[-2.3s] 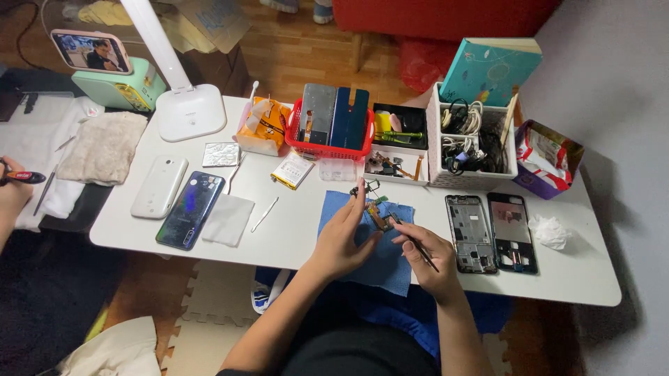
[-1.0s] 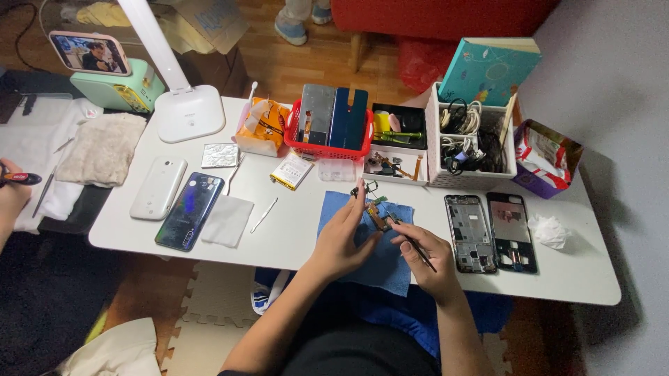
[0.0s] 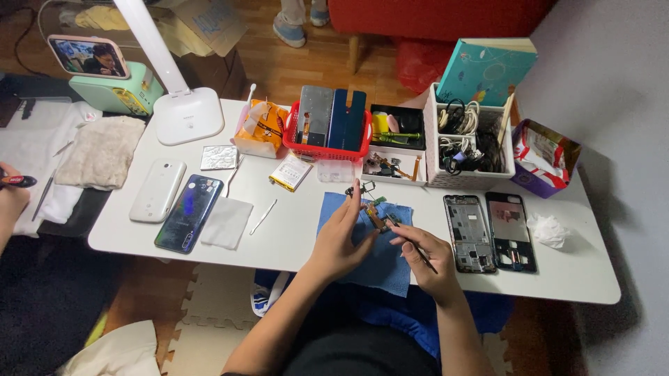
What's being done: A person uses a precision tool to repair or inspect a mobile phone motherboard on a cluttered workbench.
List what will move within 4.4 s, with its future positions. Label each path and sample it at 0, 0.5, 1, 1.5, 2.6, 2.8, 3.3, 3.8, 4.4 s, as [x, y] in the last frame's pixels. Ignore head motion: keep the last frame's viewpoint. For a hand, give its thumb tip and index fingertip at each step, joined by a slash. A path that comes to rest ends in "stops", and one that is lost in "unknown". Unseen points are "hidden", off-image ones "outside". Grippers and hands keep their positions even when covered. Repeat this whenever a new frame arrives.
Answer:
left hand: [375, 233]/[358, 184] [374, 235]/[358, 188] [378, 239]/[364, 188] [378, 238]/[364, 187] [377, 238]/[364, 189] [376, 238]/[365, 189] [378, 239]/[366, 188] [382, 249]/[376, 194] [381, 243]/[373, 192]

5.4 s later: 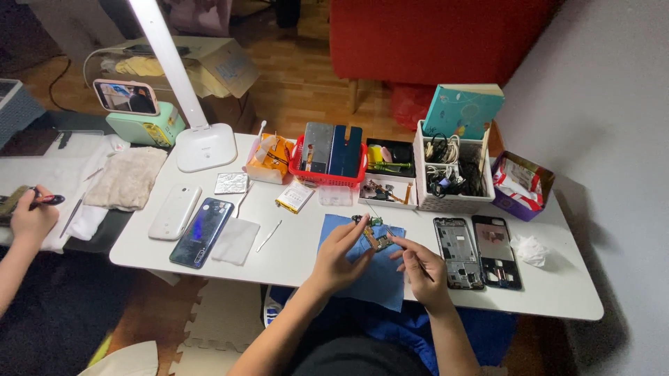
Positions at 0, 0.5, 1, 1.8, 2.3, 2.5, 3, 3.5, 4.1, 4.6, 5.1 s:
thin black-handled precision tool: [415, 258] [428, 272] [427, 272] [424, 272] stops
left hand: [372, 249]/[368, 215] [355, 234]/[353, 227] [356, 235]/[352, 211] [354, 235]/[355, 217] stops
right hand: [407, 250]/[392, 240] [411, 256]/[400, 257] [406, 253]/[396, 255] [402, 255]/[391, 256] [402, 254]/[391, 255] [401, 254]/[391, 255] [401, 253]/[390, 254] [402, 252]/[391, 253] stops

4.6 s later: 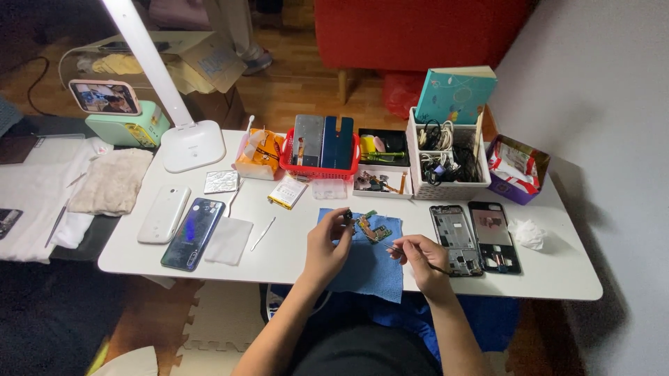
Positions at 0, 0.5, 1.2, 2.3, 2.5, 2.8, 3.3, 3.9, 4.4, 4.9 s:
thin black-handled precision tool: [422, 260] [420, 260] [410, 255] stops

